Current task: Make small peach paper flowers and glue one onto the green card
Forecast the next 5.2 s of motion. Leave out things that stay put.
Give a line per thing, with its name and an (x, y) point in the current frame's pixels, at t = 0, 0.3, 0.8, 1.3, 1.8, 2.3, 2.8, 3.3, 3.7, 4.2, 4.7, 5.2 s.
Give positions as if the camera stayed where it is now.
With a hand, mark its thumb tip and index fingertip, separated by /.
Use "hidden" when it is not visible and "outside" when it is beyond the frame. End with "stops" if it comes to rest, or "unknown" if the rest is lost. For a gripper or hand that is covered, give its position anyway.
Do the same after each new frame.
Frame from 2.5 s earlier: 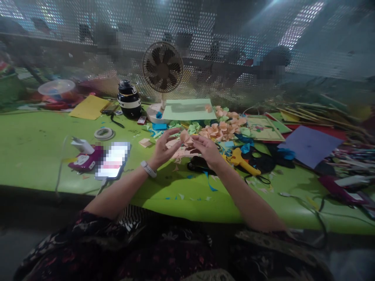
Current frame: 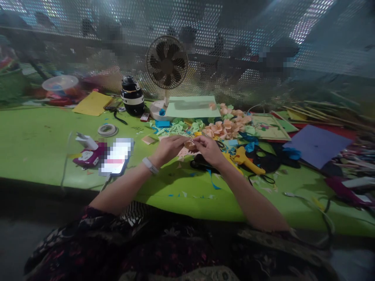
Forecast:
left hand: (184, 144)/(191, 140) (186, 151)/(197, 137) (189, 148)/(195, 138) (189, 148)/(195, 135) (189, 144)/(190, 140) (188, 142)/(188, 141) (185, 142)/(188, 140) (185, 144)/(190, 140) (186, 145)/(189, 140) (187, 155)/(194, 136) (188, 144)/(192, 142) (187, 141)/(187, 143)
right hand: (190, 141)/(191, 143) (193, 138)/(195, 140) (191, 141)/(193, 141) (192, 140)/(194, 140) (194, 138)/(194, 143) (197, 138)/(194, 141) (196, 144)/(193, 140) (195, 144)/(190, 143) (193, 146)/(187, 145) (191, 153)/(183, 142) (195, 143)/(191, 147) (194, 142)/(192, 141)

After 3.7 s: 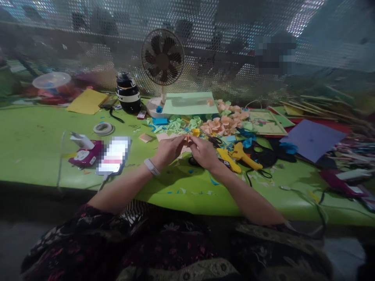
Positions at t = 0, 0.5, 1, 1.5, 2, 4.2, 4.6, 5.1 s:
small peach paper flower: (188, 138) (189, 135) (189, 137) (186, 136) (187, 139) (187, 138) (187, 138) (195, 129)
left hand: (183, 142)/(187, 137) (186, 152)/(192, 132) (186, 141)/(190, 138) (184, 138)/(184, 140) (182, 141)/(185, 143) unknown
right hand: (191, 143)/(185, 142) (189, 150)/(180, 139) (192, 139)/(189, 144) (192, 139)/(189, 138) (190, 141)/(188, 141) (193, 140)/(191, 140) (193, 138)/(192, 138) (201, 131)/(199, 132)

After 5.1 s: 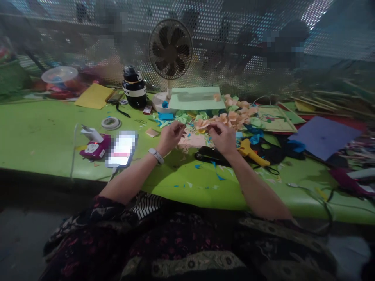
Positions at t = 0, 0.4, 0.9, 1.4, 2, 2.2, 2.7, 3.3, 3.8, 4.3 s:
small peach paper flower: (202, 125) (209, 116) (217, 111) (216, 112) (215, 113) (215, 113) (216, 113) (212, 124) hidden hidden
left hand: (186, 127)/(185, 130) (188, 140)/(187, 142) (189, 144)/(188, 145) (187, 148)/(188, 148) (186, 149)/(188, 148) (187, 149)/(188, 148) (186, 149)/(188, 148) (188, 148)/(189, 148) (188, 148)/(190, 149) (188, 144)/(188, 146)
right hand: (208, 127)/(206, 128) (215, 124)/(212, 125) (220, 120)/(218, 120) (219, 120)/(218, 120) (219, 121)/(218, 120) (219, 121)/(218, 120) (220, 121)/(218, 120) (215, 129)/(214, 129) (208, 121)/(207, 122) (199, 134)/(200, 134)

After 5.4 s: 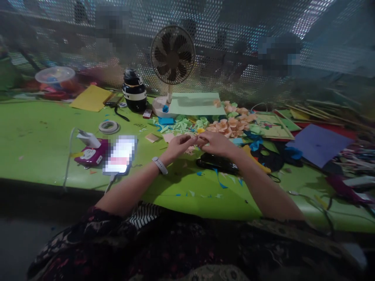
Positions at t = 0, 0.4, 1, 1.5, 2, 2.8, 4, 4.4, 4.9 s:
right hand: (201, 146)/(197, 142) (203, 143)/(192, 134) (198, 143)/(195, 141) (201, 137)/(204, 140) (201, 137)/(204, 140) (200, 139)/(204, 140) (200, 137)/(206, 140) (199, 140)/(204, 143) (198, 141)/(199, 143)

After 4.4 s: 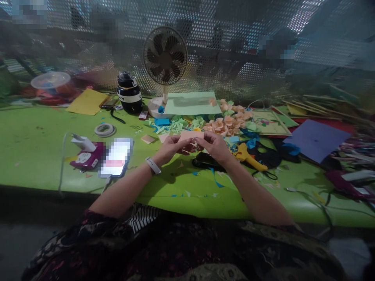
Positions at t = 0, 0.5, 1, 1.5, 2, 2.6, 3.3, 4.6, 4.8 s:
peach paper square: (192, 136) (192, 137) (191, 134) (191, 134) (197, 128) (187, 131) (190, 132) (193, 141) (193, 140)
left hand: (193, 139)/(192, 142) (193, 140)/(191, 144) (192, 138)/(191, 141) (190, 136)/(189, 139) (185, 134)/(184, 130) (187, 132)/(185, 136) (186, 130)/(184, 135) (195, 143)/(194, 146) (194, 144)/(195, 144)
right hand: (192, 139)/(198, 143) (192, 141)/(194, 143) (193, 139)/(202, 144) (193, 139)/(199, 143) (199, 132)/(202, 138) (193, 139)/(196, 142) stops

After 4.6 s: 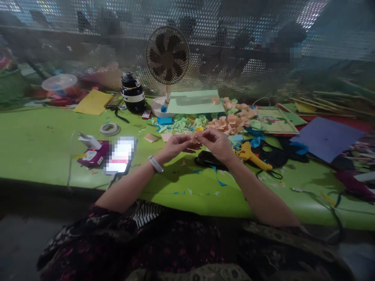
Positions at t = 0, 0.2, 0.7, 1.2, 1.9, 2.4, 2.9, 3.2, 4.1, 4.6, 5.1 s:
peach paper square: (195, 139) (195, 139) (195, 138) (195, 138) (194, 140) (194, 139) (194, 137) (193, 135) (188, 132) (186, 130) (184, 126)
black-handled scissors: hidden hidden hidden hidden hidden hidden hidden hidden (220, 139) (221, 125) (203, 138)
left hand: (197, 141)/(196, 144) (196, 142)/(197, 142) (197, 141)/(197, 144) (197, 141)/(197, 145) (199, 144)/(196, 148) (197, 142)/(192, 147) (194, 137)/(191, 141) (194, 135)/(190, 139) (191, 132)/(188, 136) (190, 131)/(186, 136) (188, 128)/(184, 132)
right hand: (195, 138)/(198, 139) (196, 137)/(200, 138) (197, 135)/(200, 138) (197, 136)/(200, 138) (196, 136)/(198, 140) (195, 137)/(202, 144) (196, 138)/(201, 144) (202, 134)/(206, 140) (220, 143)/(223, 144) (220, 134)/(221, 132) (200, 148)/(205, 143)

